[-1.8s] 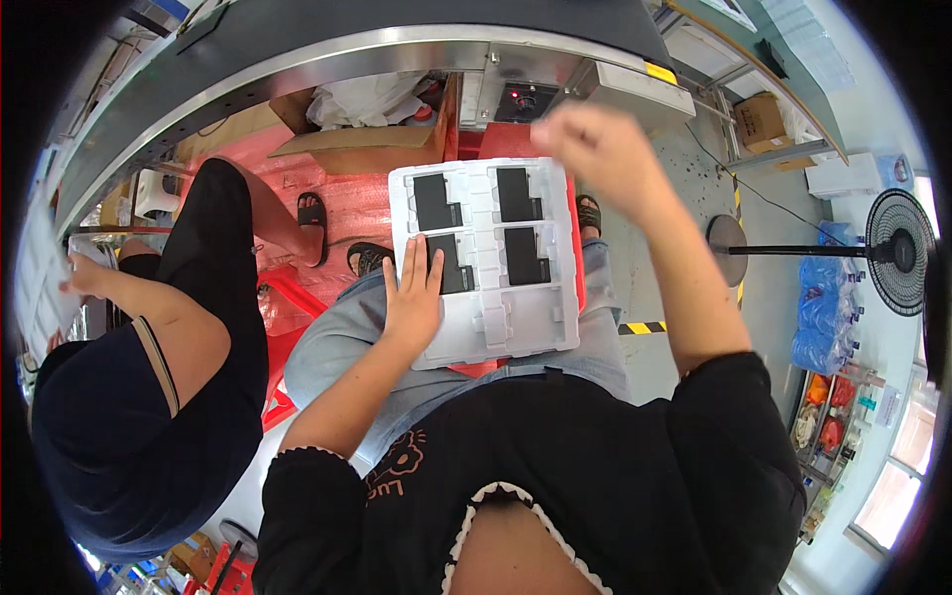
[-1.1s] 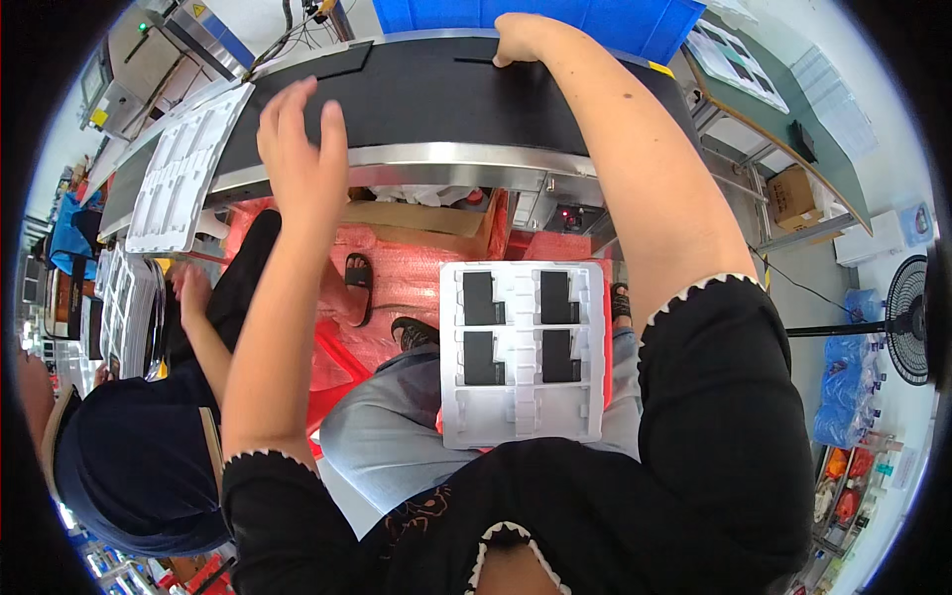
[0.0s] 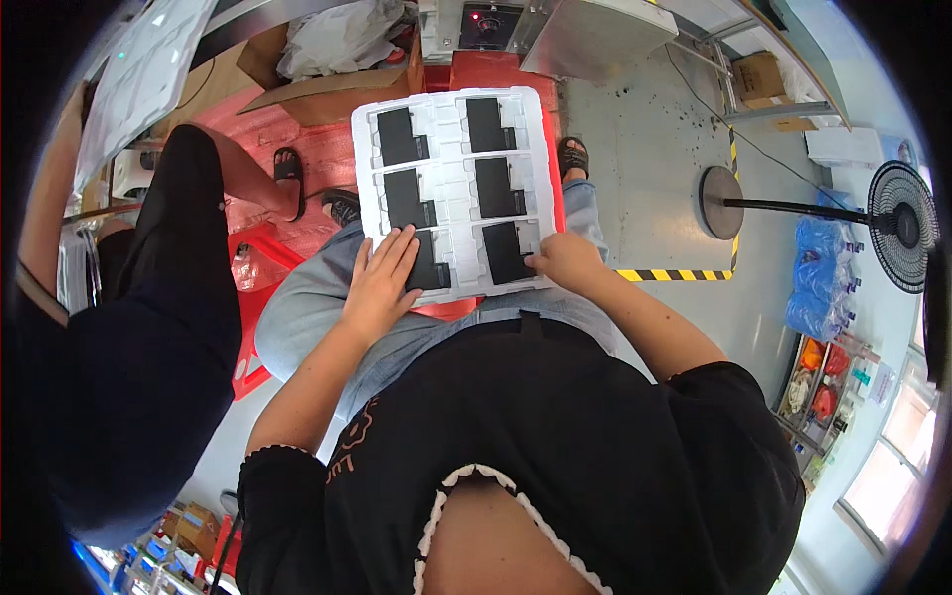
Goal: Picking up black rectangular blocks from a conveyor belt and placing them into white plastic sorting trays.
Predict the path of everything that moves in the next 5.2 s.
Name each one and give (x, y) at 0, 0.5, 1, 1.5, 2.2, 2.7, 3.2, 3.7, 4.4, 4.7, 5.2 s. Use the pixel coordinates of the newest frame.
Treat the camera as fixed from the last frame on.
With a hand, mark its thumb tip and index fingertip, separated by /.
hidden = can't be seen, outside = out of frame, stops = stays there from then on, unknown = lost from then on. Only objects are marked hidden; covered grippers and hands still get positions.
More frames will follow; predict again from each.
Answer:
white plastic tray: (141, 74) (141, 74) (223, 40) (416, 204) (454, 192) (456, 190) (457, 198) stops
black rectangular block: (506, 251) (519, 292) (568, 319) (568, 319) hidden hidden hidden hidden hidden hidden hidden
black rectangular block: hidden hidden hidden hidden outside outside outside outside (503, 122) (487, 128) (495, 125)
black rectangular block: hidden hidden hidden hidden hidden hidden hidden hidden outside (407, 122) (411, 133)
left hand: (414, 295)/(417, 242) (428, 292)/(421, 256) (172, 104)/(191, 90) (301, 219)/(311, 215) (362, 198)/(366, 191) (365, 203)/(360, 200) (374, 216)/(369, 209) outside outside (409, 165)/(394, 105) (398, 170)/(408, 130)
right hand: (528, 263)/(548, 266) (532, 301)/(523, 279) (520, 287)/(509, 265) (500, 186)/(492, 194) (527, 204)/(546, 189) (528, 197)/(553, 183) (545, 188)/(570, 184) outside (514, 124)/(534, 148) (497, 134)/(520, 148) (497, 172)/(501, 139)

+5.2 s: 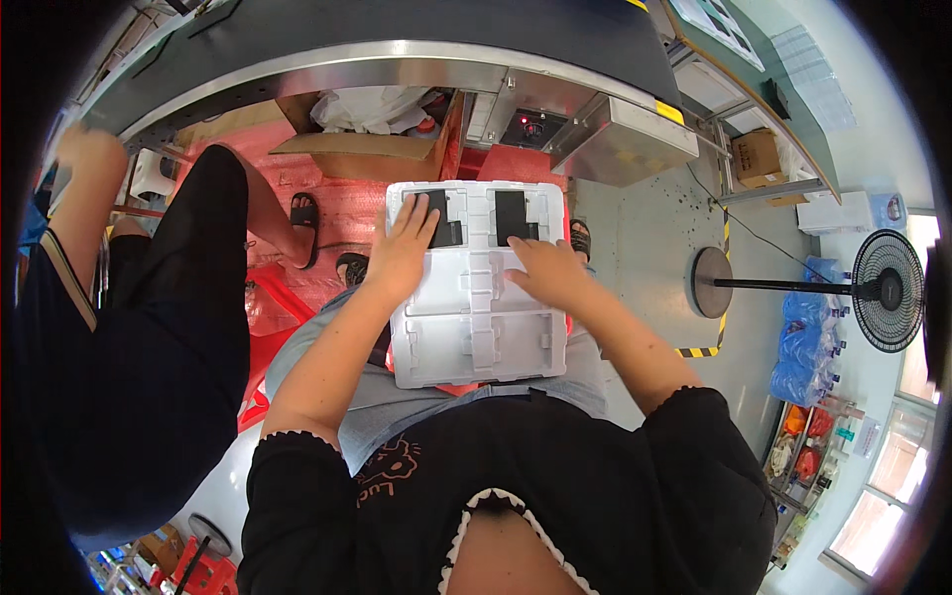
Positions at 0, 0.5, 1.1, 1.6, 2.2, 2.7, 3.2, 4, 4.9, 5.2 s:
white plastic tray: hidden hidden (135, 121) (135, 121) (135, 121) (135, 121) (135, 121) (135, 121) (398, 77) (420, 171)
black rectangular block: (436, 217) (417, 223) (429, 220) (429, 220) (429, 220) (429, 220) (429, 220) (429, 220) (429, 220) hidden
black rectangular block: hidden hidden outside (521, 288) (510, 280) stops
black rectangular block: (213, 18) hidden hidden (390, 14) (438, 285) (433, 283) (436, 283) (436, 283) (436, 283) hidden
black rectangular block: hidden (155, 51) (155, 51) hidden hidden hidden outside (529, 341) (524, 353) hidden
black rectangular block: hidden hidden (162, 46) (162, 46) (162, 46) (162, 46) (162, 46) (511, 262) (488, 448) (488, 448)
left hand: (417, 248)/(430, 210) (431, 260)/(419, 222) outside (421, 18)/outside (430, 312)/(428, 265) (452, 337)/(446, 297) (438, 130)/(420, 69) (493, 288)/(506, 203) (429, 273)/(413, 232) (283, 215)/(301, 193)
right hand: (510, 263)/(517, 231) outside outside (533, 290)/(543, 308) (516, 324)/(521, 304) (547, 69)/(547, 50) outside (538, 356)/(548, 369) (520, 156)/(497, 90) (422, 365)/(390, 337)

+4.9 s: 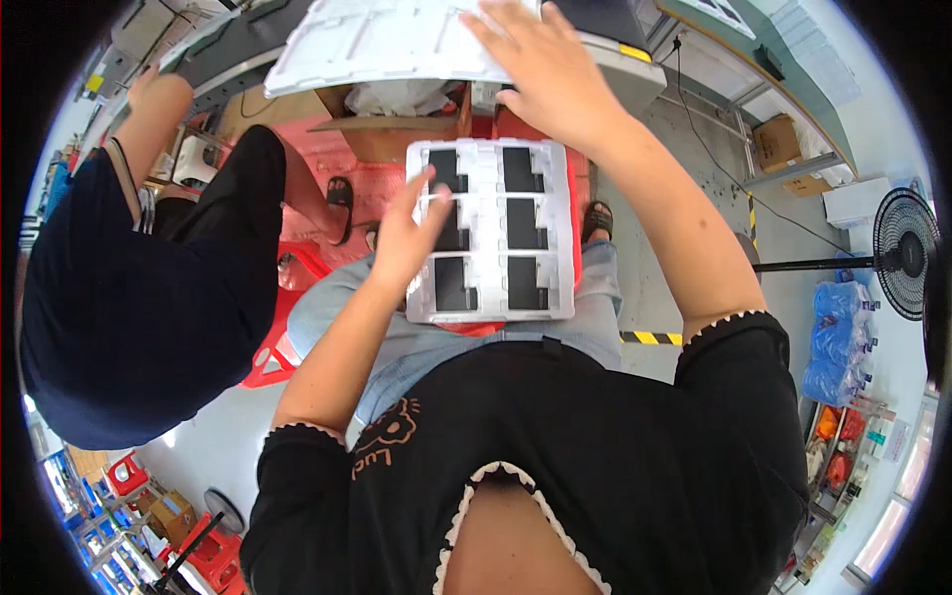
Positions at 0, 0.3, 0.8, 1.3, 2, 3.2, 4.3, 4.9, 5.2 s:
white plastic tray: (402, 37) (429, 119) (482, 233) (485, 231) stops
black rectangular block: (268, 9) (268, 9) (268, 9) outside outside (516, 167) stops
black rectangular block: hidden (254, 5) (254, 5) (254, 5) outside (443, 170) stops
black rectangular block: hidden hidden hidden (236, 23) (236, 23) (236, 23) (560, 40) (522, 229) (518, 228)
black rectangular block: hidden hidden hidden hidden outside outside hidden (472, 138) (446, 227)
left hand: (435, 199)/(425, 172) (315, 152)/(332, 142) (404, 224)/(397, 223) (414, 225)/(410, 226) outside (418, 207)/(442, 173) outside (453, 184)/(450, 117) (435, 262)/(443, 222)
right hand: (497, 87)/(469, 36) (418, 263)/(389, 228) (543, 235)/(570, 212) (545, 237)/(571, 216) outside (511, 126)/(532, 140) (587, 26)/(594, 51) (535, 241)/(543, 242) (518, 262)/(527, 235)

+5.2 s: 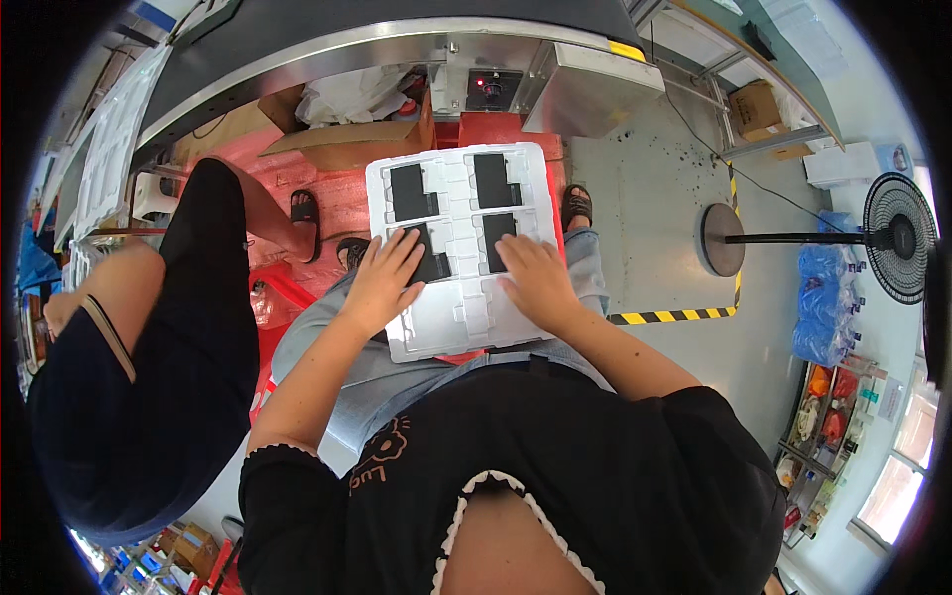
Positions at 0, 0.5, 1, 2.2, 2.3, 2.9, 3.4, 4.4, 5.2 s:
white plastic tray: (116, 137) (116, 137) (116, 137) (116, 137) (116, 137) (373, 67) (452, 268) (466, 243) (464, 242)
black rectangular block: (129, 79) (129, 79) outside (509, 298) (511, 298) (510, 299) hidden hidden hidden
black rectangular block: (208, 22) (208, 22) outside (431, 307) (433, 307) (427, 312) hidden hidden hidden
black rectangular block: hidden hidden hidden hidden hidden hidden (242, 7) (242, 7) outside
left hand: (417, 286)/(420, 245) (371, 201)/(361, 158) outside (421, 336)/(424, 303) (422, 336)/(425, 303) (296, 107)/(313, 95) (347, 245)/(350, 250) (367, 236)/(368, 240) outside
right hand: (505, 279)/(512, 248) (458, 177)/(459, 162) outside (527, 328)/(534, 306) (527, 335)/(527, 312) (534, 331)/(524, 314) (512, 240)/(523, 240) (521, 230)/(545, 226) outside

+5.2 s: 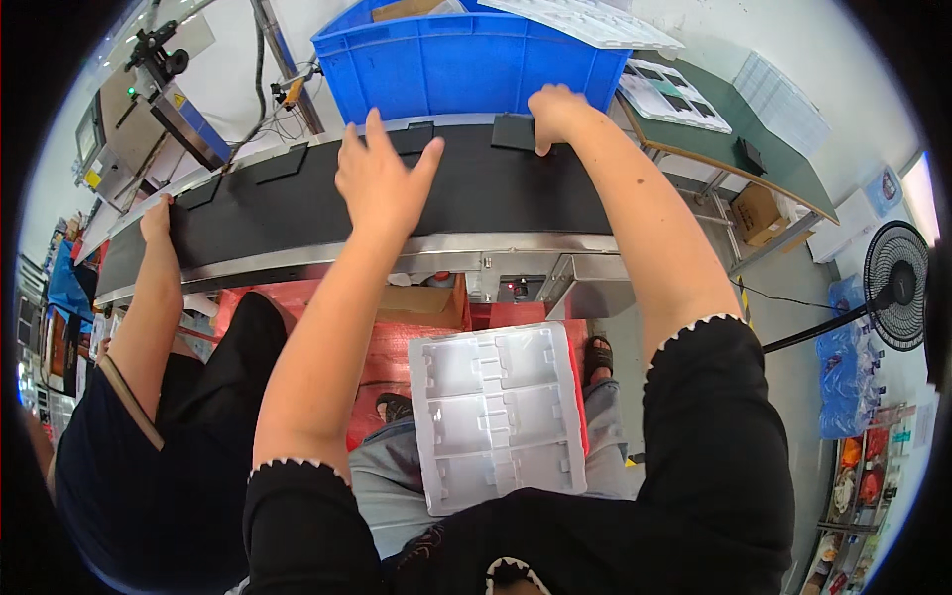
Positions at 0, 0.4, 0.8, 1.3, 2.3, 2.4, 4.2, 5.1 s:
black rectangular block: (515, 134) (516, 281) (521, 352) stops
black rectangular block: (409, 140) (456, 162) (457, 369) (446, 365) stops
black rectangular block: (280, 164) (280, 164) (280, 164) (280, 164) (532, 405) (539, 416) (530, 412) (530, 412)
black rectangular block: (198, 193) (198, 193) (198, 193) (198, 193) (368, 184) (396, 185) (454, 423) (454, 423)
black rectangular block: hidden (221, 225) (221, 225) (221, 225) (221, 225) hidden (510, 244) (534, 462)
black rectangular block: hidden hidden hidden hidden (219, 205) (219, 205) hidden (464, 478)
left hand: (438, 146)/(368, 113) (460, 149)/(409, 127) (445, 388)/(424, 319) (445, 393)/(450, 363) (421, 151)/(368, 134) (444, 215)/(398, 162) (386, 132)/(361, 122) (460, 495)/(460, 460)
right hand: (544, 153)/(537, 126) (536, 313)/(574, 310) (529, 365)/(558, 374) (540, 244)/(565, 262) (538, 407)/(561, 417) (544, 418)/(564, 432) (520, 281)/(555, 271) (558, 494)/(543, 477)

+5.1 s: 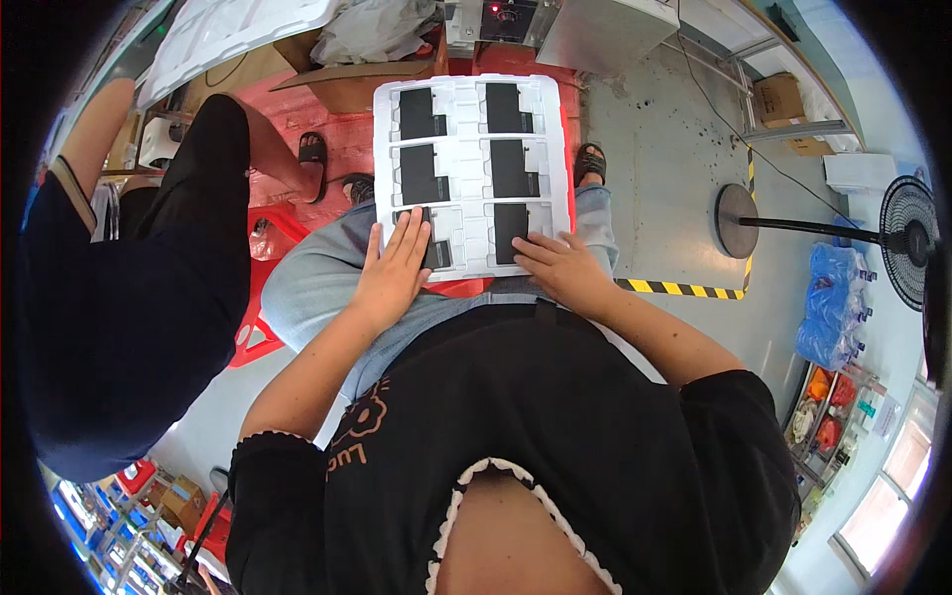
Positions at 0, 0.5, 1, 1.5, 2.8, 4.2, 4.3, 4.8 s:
white plastic tray: (231, 33) (231, 33) (367, 43) (448, 183) (470, 180) stops
black rectangular block: hidden hidden hidden outside outside (502, 111) stops
black rectangular block: hidden hidden hidden (150, 23) (150, 23) (428, 113) (425, 113) (418, 120)
left hand: (424, 272)/(426, 225) (446, 243)/(424, 187) (254, 118)/(273, 100) (341, 182)/(347, 190) (296, 38)/(300, 36) (428, 137)/(424, 84) (410, 138)/(425, 100) (410, 153)/(418, 119)
right hand: (537, 280)/(522, 255) (550, 279)/(526, 258) (567, 238)/(564, 223) (533, 175)/(546, 176) outside (502, 157)/(514, 126) (504, 170)/(512, 132) outside

